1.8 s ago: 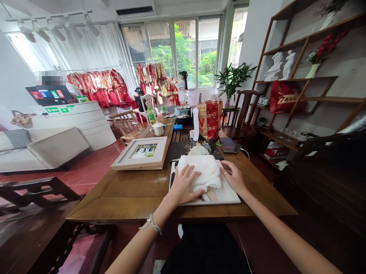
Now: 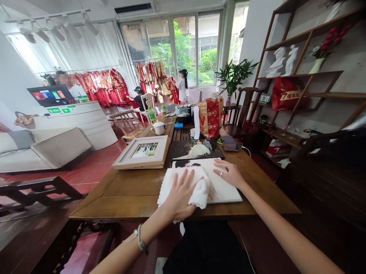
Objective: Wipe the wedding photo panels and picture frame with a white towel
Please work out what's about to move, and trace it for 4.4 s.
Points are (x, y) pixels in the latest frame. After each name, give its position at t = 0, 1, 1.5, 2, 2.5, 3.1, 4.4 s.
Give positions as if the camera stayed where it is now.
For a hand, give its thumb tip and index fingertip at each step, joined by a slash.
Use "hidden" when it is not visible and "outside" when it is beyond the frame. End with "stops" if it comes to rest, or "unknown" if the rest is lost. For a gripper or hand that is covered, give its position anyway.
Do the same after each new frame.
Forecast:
white towel: (185, 188) (189, 179) (189, 180) (185, 164) (186, 192) (195, 185) (202, 165)
left hand: (194, 204)/(202, 179) (203, 191)/(205, 171) (203, 194)/(205, 173) (197, 170)/(196, 158) (199, 210)/(201, 184) (210, 198)/(211, 175) (220, 174)/(214, 157)

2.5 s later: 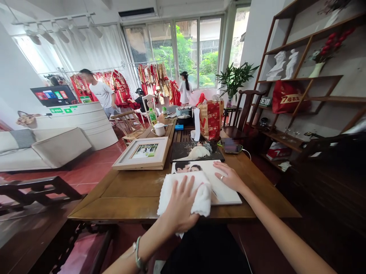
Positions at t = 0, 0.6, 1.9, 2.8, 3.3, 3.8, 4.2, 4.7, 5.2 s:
white towel: (185, 194) (195, 186) (202, 167) (203, 172) (187, 175) (203, 199) (194, 173) (194, 197) (203, 181)
left hand: (198, 212)/(201, 186) (209, 200)/(210, 177) (219, 176)/(214, 159) (220, 184)/(216, 165) (203, 184)/(199, 166) (225, 220)/(220, 185) (212, 181)/(206, 163) (208, 220)/(214, 189) (223, 198)/(219, 173)

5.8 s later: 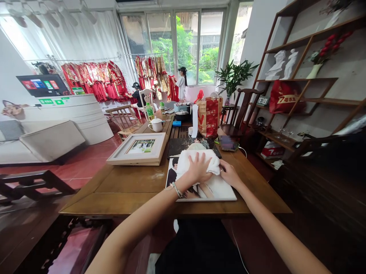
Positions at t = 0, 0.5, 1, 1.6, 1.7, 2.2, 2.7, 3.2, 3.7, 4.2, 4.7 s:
white towel: (197, 164) (202, 179) (185, 180) (184, 172) (187, 190) (180, 164) (183, 188) (178, 175) (180, 164) (188, 192) (193, 165)
left hand: (212, 174)/(211, 159) (221, 196)/(218, 173) (199, 194)/(203, 171) (196, 186)/(200, 166) (198, 203)/(205, 177) (192, 173)/(194, 160) (195, 202)/(202, 180) (187, 190)/(193, 171) (191, 174)/(192, 161) (201, 210)/(207, 181) (208, 174)/(206, 158)

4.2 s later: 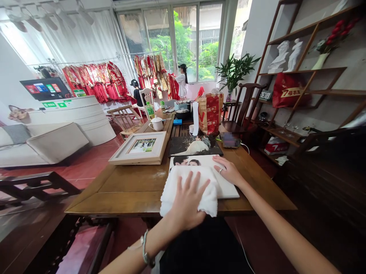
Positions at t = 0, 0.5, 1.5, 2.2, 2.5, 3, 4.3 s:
white towel: (189, 190) (194, 163) (190, 162) (186, 164) (190, 192) (182, 163) (191, 183)
left hand: (203, 208)/(208, 179) (210, 172)/(207, 156) (207, 170)/(201, 154) (201, 173)/(198, 156) (207, 212)/(207, 181) (194, 171)/(194, 159) (206, 199)/(209, 174)

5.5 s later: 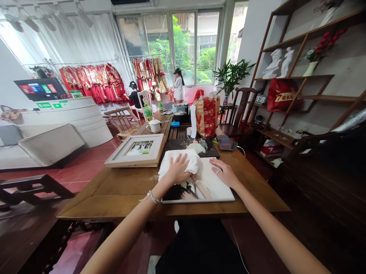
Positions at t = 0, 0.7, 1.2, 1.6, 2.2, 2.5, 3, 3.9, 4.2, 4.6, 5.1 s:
white towel: (179, 164) (179, 167) (182, 190) (180, 169) (183, 180) (186, 171) (191, 172) (194, 162) (199, 180) (202, 188) (183, 183)
left hand: (191, 172)/(191, 161) (191, 176)/(192, 163) (194, 206)/(200, 180) (194, 177)/(194, 161) (199, 191)/(199, 170) (202, 181)/(199, 163) (208, 183)/(204, 164) (208, 171)/(206, 158) (220, 196)/(212, 171) (224, 199)/(213, 172) (201, 196)/(198, 172)

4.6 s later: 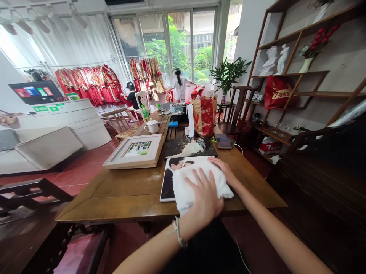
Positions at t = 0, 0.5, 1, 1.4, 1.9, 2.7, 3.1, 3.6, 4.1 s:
white towel: (200, 186) (181, 183) (181, 165) (183, 193) (179, 166) (174, 167) (188, 190) (190, 192) (174, 165)
left hand: (222, 197)/(210, 171) (199, 195)/(196, 171) (196, 172)/(193, 157) (197, 211)/(201, 182) (192, 175)/(192, 159) (186, 176)/(186, 160) (203, 210)/(208, 181) (210, 210)/(206, 178) (186, 174)/(185, 158)

